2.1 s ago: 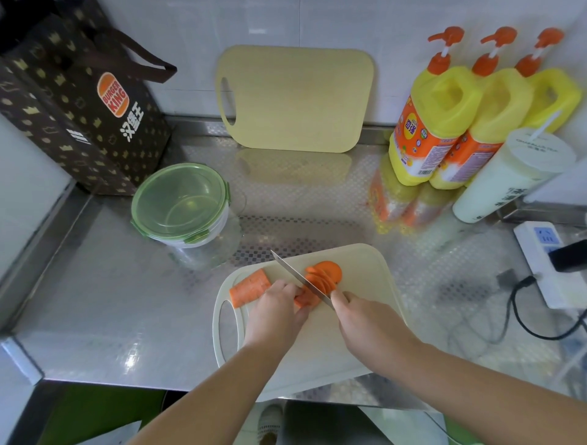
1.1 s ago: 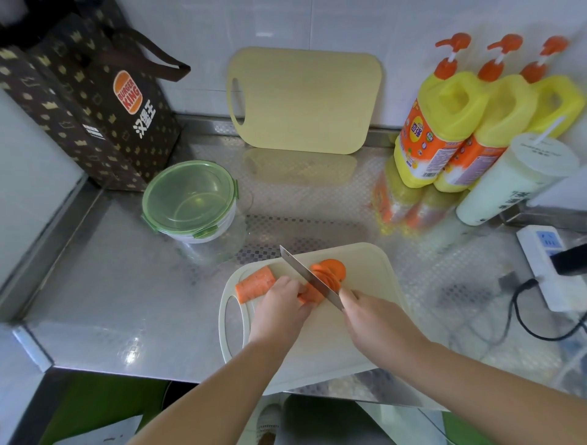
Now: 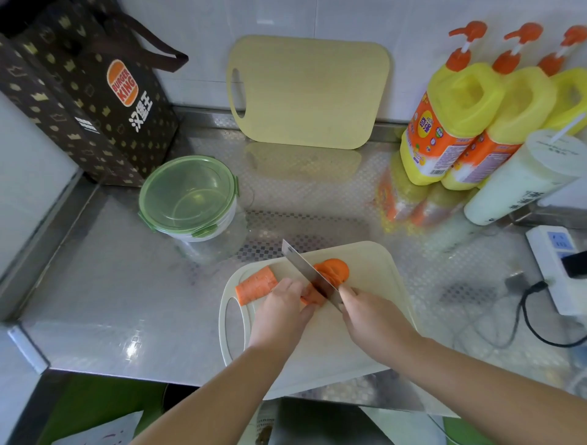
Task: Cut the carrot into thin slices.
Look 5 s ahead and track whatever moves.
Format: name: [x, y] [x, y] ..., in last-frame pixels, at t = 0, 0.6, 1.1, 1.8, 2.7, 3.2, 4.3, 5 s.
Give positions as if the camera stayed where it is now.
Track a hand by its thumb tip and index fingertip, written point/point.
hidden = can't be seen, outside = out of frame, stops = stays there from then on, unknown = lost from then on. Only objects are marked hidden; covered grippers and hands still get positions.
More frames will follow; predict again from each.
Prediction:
kitchen knife with black handle: [324, 286] [321, 290] [318, 287] [321, 290] [321, 286] [320, 290] [316, 289] [313, 279]
right hand: [345, 304]/[337, 296] [348, 308]/[335, 296] [345, 308]/[334, 300] [347, 306]/[336, 298] [343, 301]/[336, 294] [344, 305]/[336, 300] [341, 303]/[333, 298] [330, 294]/[321, 279]

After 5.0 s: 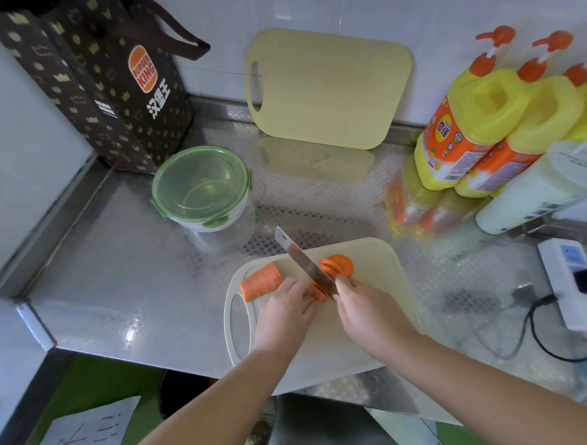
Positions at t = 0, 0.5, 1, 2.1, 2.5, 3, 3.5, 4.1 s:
kitchen knife with black handle: [320, 276] [320, 286] [314, 280] [312, 283] [319, 278] [315, 286] stops
left hand: [318, 295]/[315, 293] [317, 295]/[311, 296] [314, 294]/[311, 293] [312, 294]/[308, 294] [315, 293]/[314, 293] [313, 294]/[310, 292] [309, 290]/[309, 290] [306, 291]/[309, 290]
right hand: [337, 293]/[329, 277] [344, 304]/[337, 297] [336, 296]/[328, 284] [341, 302]/[331, 295] [340, 292]/[334, 285] [341, 301]/[331, 289] [338, 297]/[332, 292] [337, 301]/[328, 288]

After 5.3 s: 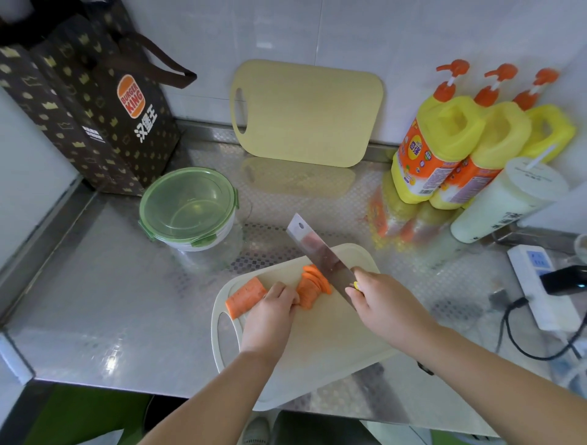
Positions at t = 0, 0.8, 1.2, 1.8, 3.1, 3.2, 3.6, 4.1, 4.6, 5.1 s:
kitchen knife with black handle: [337, 271] [311, 294] [320, 282] [308, 300] [296, 294] [297, 294] [293, 292] [301, 301] [295, 292] [303, 299]
orange carrot piece: [312, 286] [321, 275] [333, 267] stops
orange carrot piece: [246, 297] [247, 297] [250, 296] [286, 309] [285, 305] [286, 305] [287, 305] [284, 309] stops
left hand: [294, 301]/[296, 301] [255, 295]/[245, 274] [252, 296]/[247, 272] [292, 310]/[284, 289] [299, 305]/[293, 305] [297, 305]/[292, 306] [295, 305]/[290, 307] [299, 306]/[293, 302] [299, 307]/[294, 304] [289, 312]/[283, 303]
right hand: [345, 282]/[358, 288] [324, 307]/[327, 310] [330, 294]/[343, 305] [328, 315]/[329, 319] [335, 323]/[315, 303] [335, 321]/[316, 304] [325, 315]/[312, 304] [330, 317]/[319, 311] [338, 345]/[322, 321] [327, 324]/[314, 309]

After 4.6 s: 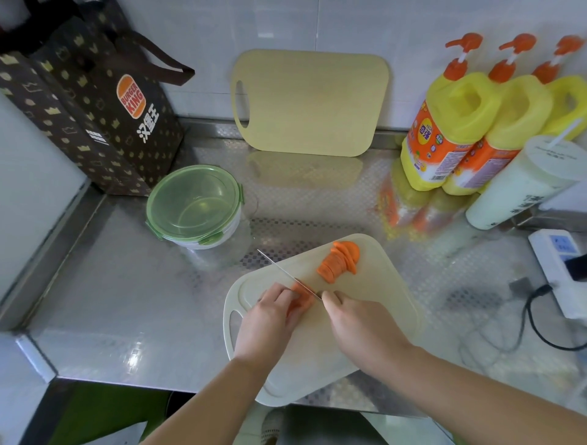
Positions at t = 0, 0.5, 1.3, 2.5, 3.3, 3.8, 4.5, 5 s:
kitchen knife with black handle: [305, 286] [314, 293] [313, 292] [305, 284] [317, 279] [312, 280] [320, 284] [314, 288]
left hand: [310, 301]/[304, 298] [300, 307]/[293, 297] [306, 301]/[297, 292] [303, 297]/[297, 289] [304, 298]/[295, 291] [305, 299]/[296, 292] [311, 291]/[301, 289] [304, 299]/[295, 285]
right hand: [351, 338]/[333, 315] [339, 318]/[325, 303] [335, 308]/[325, 303] [323, 295]/[320, 289] [327, 285]/[320, 275] [326, 289]/[315, 275] [333, 295]/[324, 279] [337, 300]/[317, 280]

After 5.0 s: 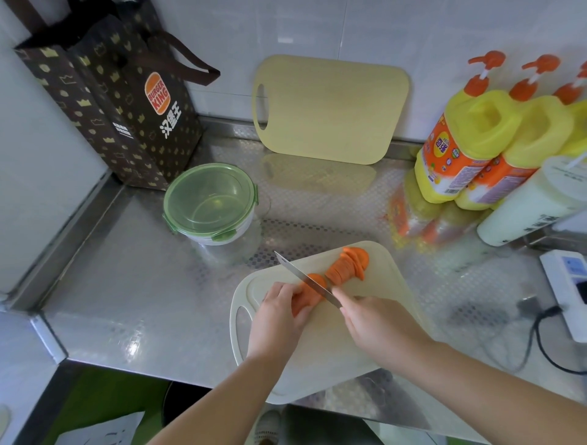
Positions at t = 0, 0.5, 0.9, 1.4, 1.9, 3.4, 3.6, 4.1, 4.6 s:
kitchen knife with black handle: [322, 291] [315, 287] [313, 283] [318, 293] [316, 291] [314, 288] [316, 289] [308, 284] [313, 288]
right hand: [345, 304]/[325, 283] [353, 311]/[328, 289] [342, 301]/[327, 290] [354, 313]/[330, 287] [351, 310]/[328, 280] [350, 309]/[327, 280] [350, 307]/[327, 281] [344, 308]/[323, 283] [353, 312]/[328, 284]

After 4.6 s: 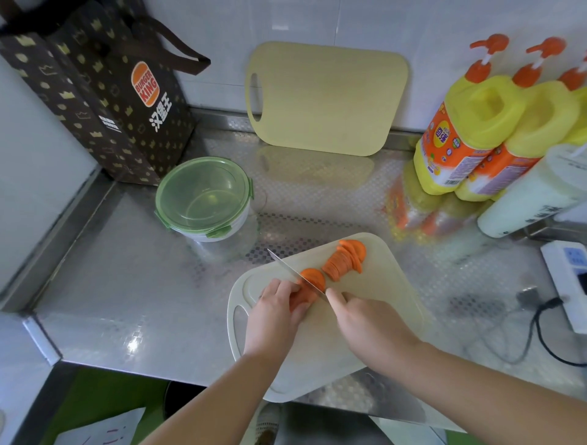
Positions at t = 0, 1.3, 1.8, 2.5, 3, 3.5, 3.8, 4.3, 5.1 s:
right hand: [352, 308]/[326, 280] [340, 305]/[317, 271] [338, 302]/[319, 280] [338, 303]/[324, 281] [337, 302]/[320, 273] [338, 302]/[320, 280] [345, 308]/[323, 280] stops

